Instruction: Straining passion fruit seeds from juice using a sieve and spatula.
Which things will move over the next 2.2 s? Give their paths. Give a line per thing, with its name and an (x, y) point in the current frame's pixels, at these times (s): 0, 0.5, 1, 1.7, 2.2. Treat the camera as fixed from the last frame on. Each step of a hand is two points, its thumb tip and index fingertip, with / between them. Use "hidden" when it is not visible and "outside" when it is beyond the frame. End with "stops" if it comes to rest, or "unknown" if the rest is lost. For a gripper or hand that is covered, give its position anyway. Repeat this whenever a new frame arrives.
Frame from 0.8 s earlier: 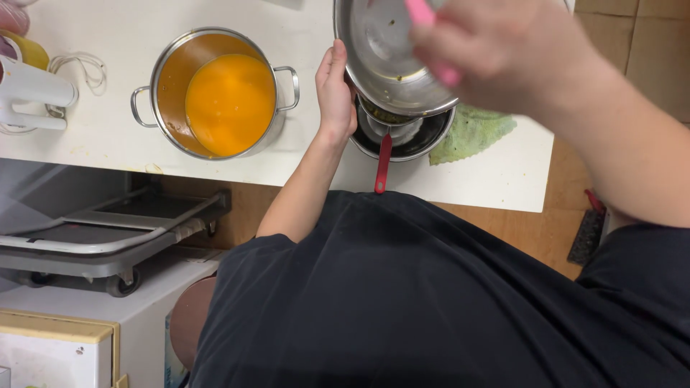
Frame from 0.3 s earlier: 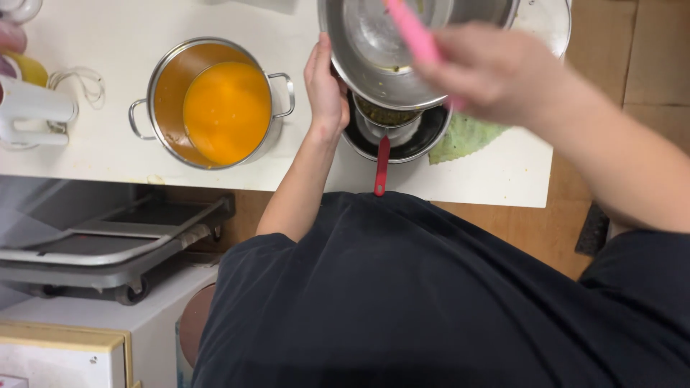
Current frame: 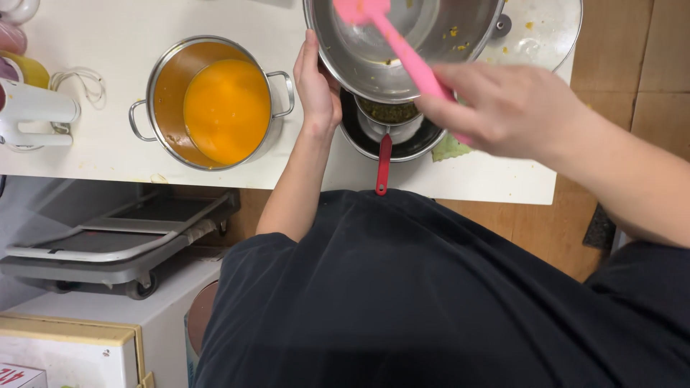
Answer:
pink silicone spatula: (408, 56) (436, 54) (441, 69) (413, 68) (443, 46)
left hand: (304, 33)/(327, 37) (306, 27)/(331, 24) (304, 17)/(331, 17) (318, 9)/(329, 30) (324, 6)/(337, 24)
right hand: (448, 117)/(422, 106) (473, 114)/(449, 100) (475, 123)/(460, 108) (460, 113)/(442, 104) (474, 90)/(458, 76)

